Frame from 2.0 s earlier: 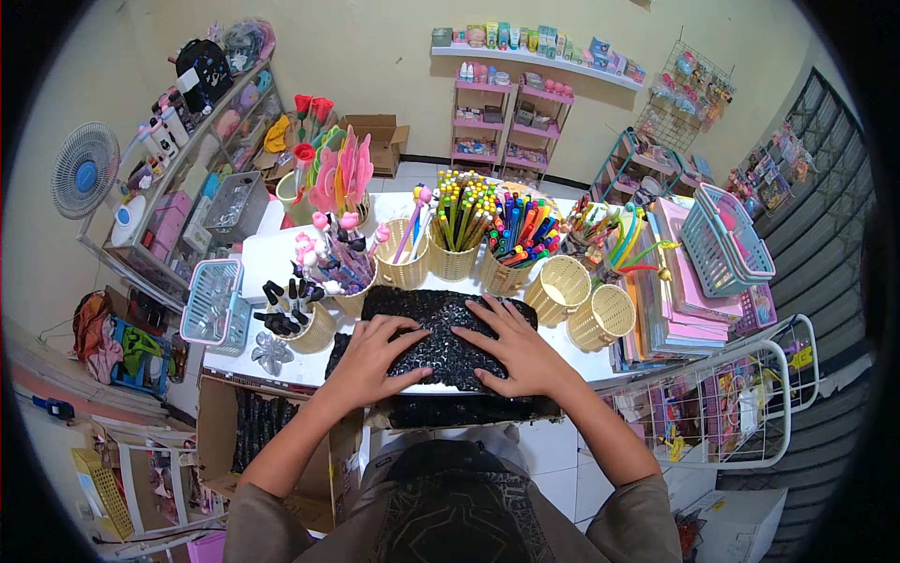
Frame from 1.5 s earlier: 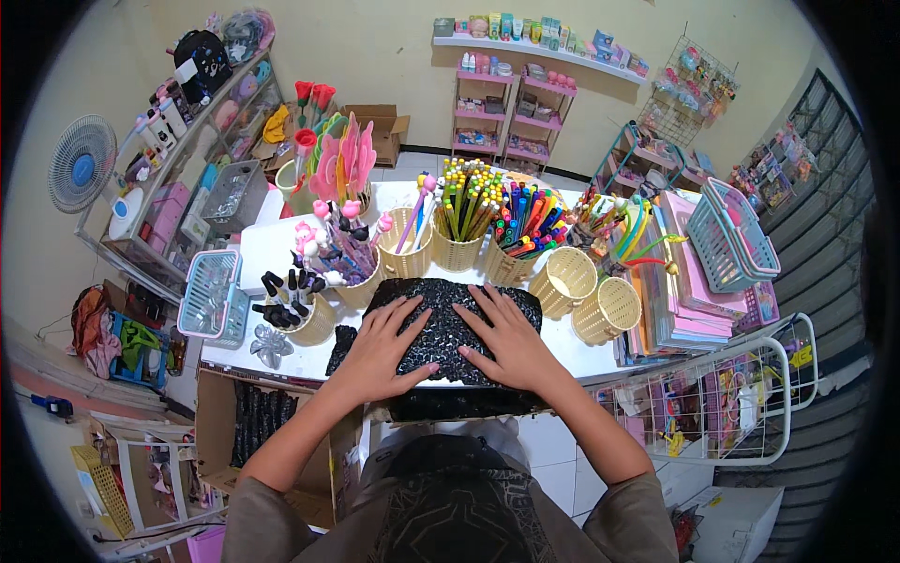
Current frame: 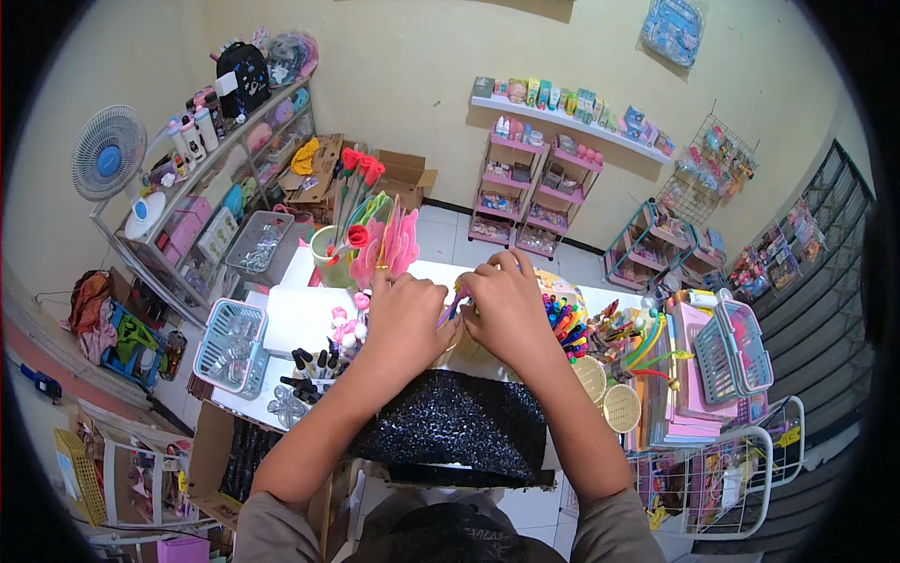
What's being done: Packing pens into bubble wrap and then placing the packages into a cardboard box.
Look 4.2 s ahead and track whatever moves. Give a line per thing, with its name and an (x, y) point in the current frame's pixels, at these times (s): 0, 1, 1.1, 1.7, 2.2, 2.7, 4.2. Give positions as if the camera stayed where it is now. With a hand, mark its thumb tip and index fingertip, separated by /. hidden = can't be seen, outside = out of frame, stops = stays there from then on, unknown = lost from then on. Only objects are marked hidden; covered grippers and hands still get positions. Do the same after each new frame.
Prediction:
purple pen with topper: (453, 305) (497, 374) (486, 406) (461, 445) stops
blue pen with topper: (452, 306) (452, 306) (452, 306) (452, 306) (452, 306) (452, 306) (491, 391)
left hand: (448, 322)/(439, 301) (439, 386)/(451, 361) (433, 415)/(445, 392) (418, 449)/(423, 439) (421, 446)/(427, 431) (458, 359)/(456, 335) (458, 402)/(469, 382)
right hand: (469, 304)/(467, 288) (566, 381)/(575, 367) (547, 409)/(555, 396) (506, 446)/(514, 441) (513, 443)/(519, 438) (494, 358)/(502, 350) (549, 408)/(549, 394)

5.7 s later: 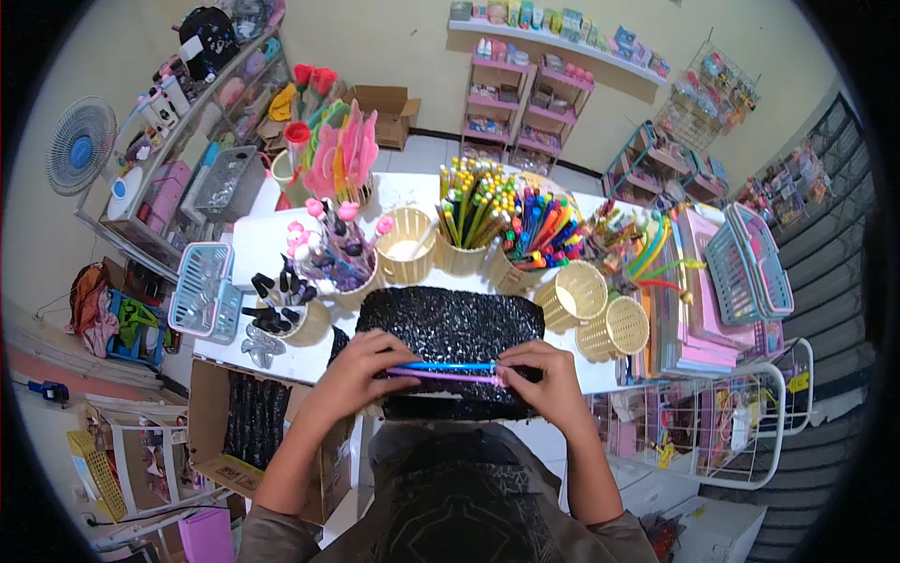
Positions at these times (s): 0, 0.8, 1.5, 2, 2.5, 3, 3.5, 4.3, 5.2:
white pen with topper: (425, 236) (432, 222) (439, 207) (501, 339) (455, 371) (451, 371) (454, 372) (473, 369) (459, 371)
left hand: (413, 385)/(419, 363) (435, 232)/(433, 213) (445, 222)/(447, 203) (449, 348)/(462, 330) (409, 381)/(416, 366) (408, 382)/(414, 368) (422, 388)/(424, 357) (445, 389)/(452, 355) (636, 296)/(643, 280)
right hand: (502, 369)/(503, 361) (451, 224)/(455, 199) (471, 201)/(466, 178) (550, 356)/(560, 341) (505, 380)/(507, 369) (506, 381)/(507, 371) (498, 385)/(505, 365) (512, 388)/(522, 362) (676, 309)/(685, 265)

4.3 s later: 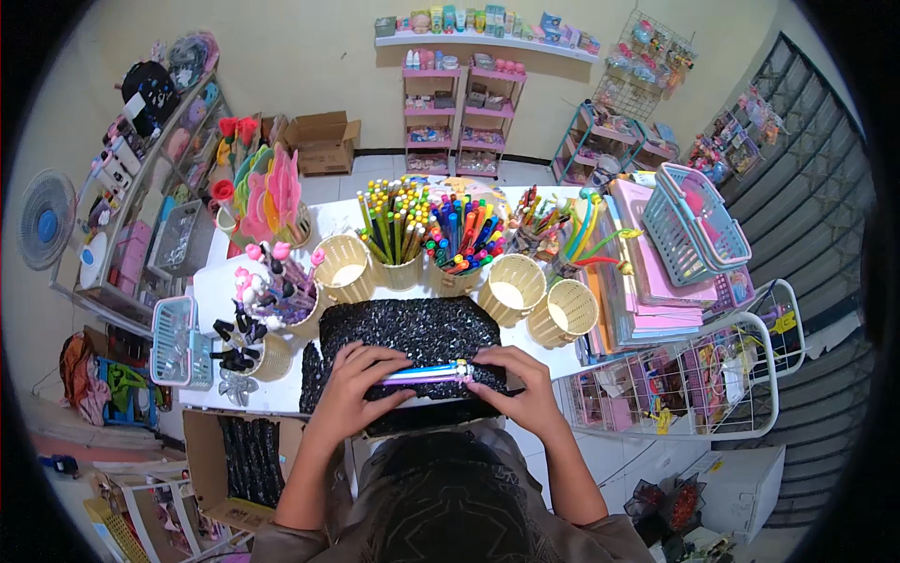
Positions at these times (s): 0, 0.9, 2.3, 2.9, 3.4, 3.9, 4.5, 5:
green pen with topper: (605, 242) (589, 246) (624, 222) (455, 350) (410, 364) (415, 363) (407, 365) (407, 365)
left hand: (409, 399)/(407, 366) (572, 275)/(577, 258) (591, 245)/(594, 223) (405, 373)/(407, 354) (368, 382)/(372, 365) (387, 398)/(381, 366) (388, 402)/(385, 375) (384, 392)/(381, 382)
right hand: (471, 386)/(476, 360) (617, 280)/(616, 234) (675, 223)/(685, 187) (526, 347)/(522, 332) (470, 358)/(465, 349) (456, 376)/(459, 355) (444, 402)/(444, 382) (447, 401)/(448, 388)

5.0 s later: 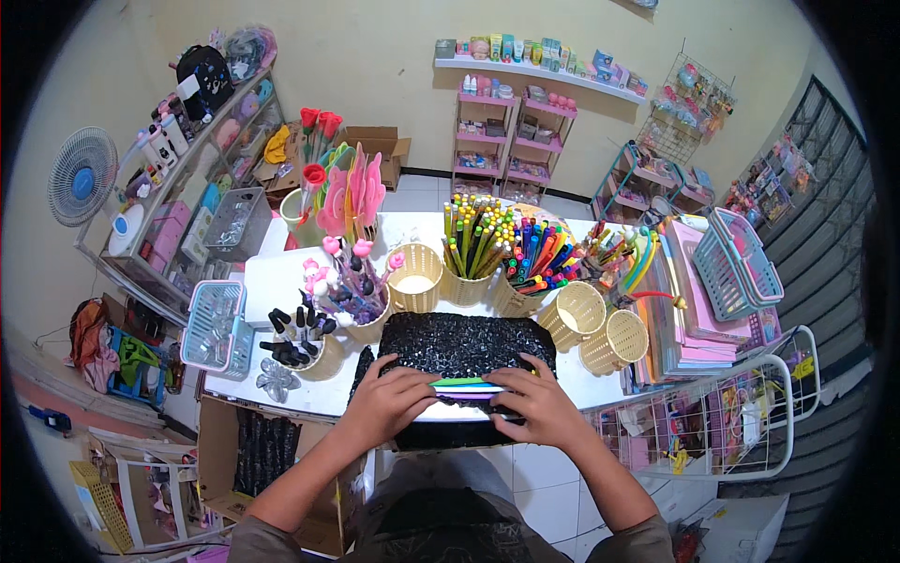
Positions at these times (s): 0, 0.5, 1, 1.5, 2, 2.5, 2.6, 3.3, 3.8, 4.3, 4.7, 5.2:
left hand: (431, 404)/(430, 393) (432, 384)/(428, 378) (433, 381)/(429, 375) (433, 381)/(429, 372) (434, 387)/(426, 379) (430, 398)/(428, 377) (429, 394)/(429, 375) (427, 392)/(426, 376) (427, 372)/(420, 368) (420, 382)/(411, 377) (417, 381)/(407, 377) (420, 394)/(413, 374)
right hand: (493, 419)/(496, 405) (498, 398)/(497, 386) (510, 399)/(509, 377) (510, 383)/(506, 373) (511, 399)/(508, 383) (510, 396)/(511, 370) (511, 393)/(514, 367) (511, 383)/(503, 365) (511, 369)/(512, 357) (505, 392)/(503, 359) (517, 392)/(508, 350) (502, 383)/(508, 351)

